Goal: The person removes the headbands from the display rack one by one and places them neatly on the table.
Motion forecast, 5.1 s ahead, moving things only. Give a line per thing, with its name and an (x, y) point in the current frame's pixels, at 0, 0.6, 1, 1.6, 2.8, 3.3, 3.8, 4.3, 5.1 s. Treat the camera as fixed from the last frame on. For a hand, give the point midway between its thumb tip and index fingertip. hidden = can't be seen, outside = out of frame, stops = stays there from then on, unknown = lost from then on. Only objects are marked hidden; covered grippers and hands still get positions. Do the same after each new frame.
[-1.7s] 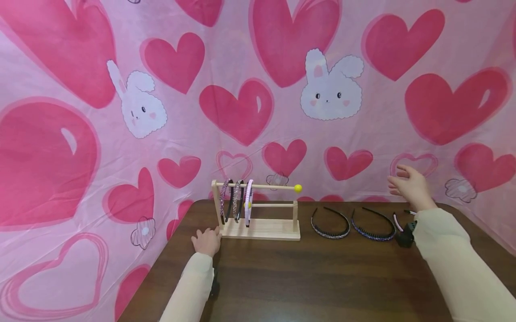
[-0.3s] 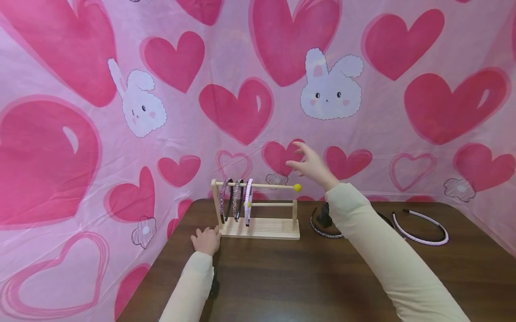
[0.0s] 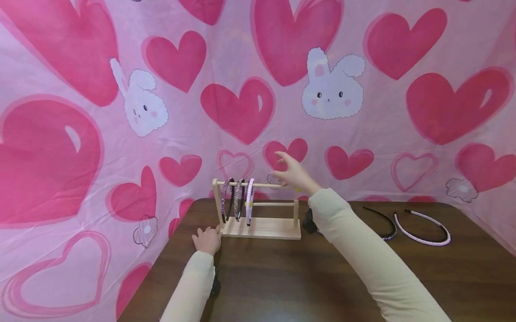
pale pink beaded headband: (250, 199) (250, 199) (250, 200) (251, 200) (283, 175) (302, 173) (321, 185) (333, 198) (354, 228)
right hand: (271, 163) (252, 178) (246, 183) (247, 184) (290, 162) (313, 163) (334, 175) (347, 190) (364, 221)

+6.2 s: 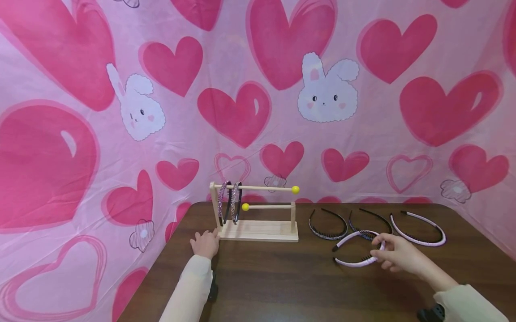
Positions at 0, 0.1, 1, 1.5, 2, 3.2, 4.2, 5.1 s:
pale pink beaded headband: (360, 249) (359, 250) (345, 267) (342, 268) (337, 267) stops
right hand: (374, 253) (375, 256) (353, 288) (343, 289) (338, 270) (307, 184) (260, 172) (233, 188)

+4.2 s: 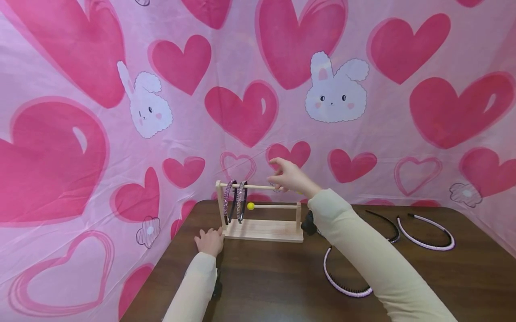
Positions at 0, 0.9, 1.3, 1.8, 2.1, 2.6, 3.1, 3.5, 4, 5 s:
gold-brown rhinestone headband: (241, 201) (241, 201) (241, 201) (241, 202) (243, 199) (248, 187) (260, 179) (276, 177) (298, 177) (347, 190)
right hand: (266, 172) (239, 187) (237, 188) (235, 193) (238, 191) (245, 182) (258, 174) (275, 172) (298, 170) (352, 181)

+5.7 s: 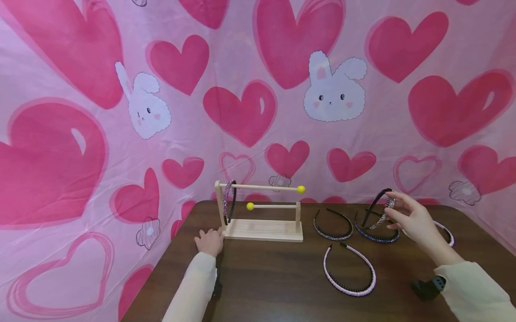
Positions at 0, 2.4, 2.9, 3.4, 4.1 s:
gold-brown rhinestone headband: (380, 209) (405, 269) (404, 271) (398, 276) (398, 276)
right hand: (387, 202) (420, 292) unknown

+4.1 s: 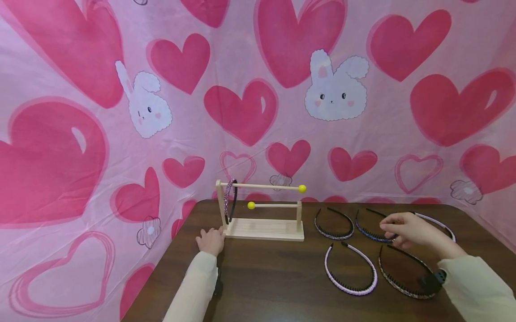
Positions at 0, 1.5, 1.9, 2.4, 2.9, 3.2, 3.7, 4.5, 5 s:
purple rhinestone headband: (231, 200) (231, 200) (231, 200) (231, 200) (231, 200) (231, 200) (229, 201) (239, 187) (247, 178)
right hand: (384, 229) (298, 173) (273, 170) (247, 177) (231, 185) (226, 188) (222, 194) (234, 182) (241, 175)

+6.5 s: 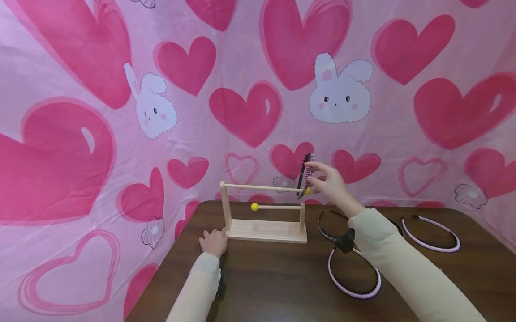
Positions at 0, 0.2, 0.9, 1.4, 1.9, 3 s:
purple rhinestone headband: (306, 175) (315, 176) (361, 185) (400, 204) (432, 222) hidden
right hand: (307, 171) (319, 171) (367, 181) (407, 200) (438, 214) unknown

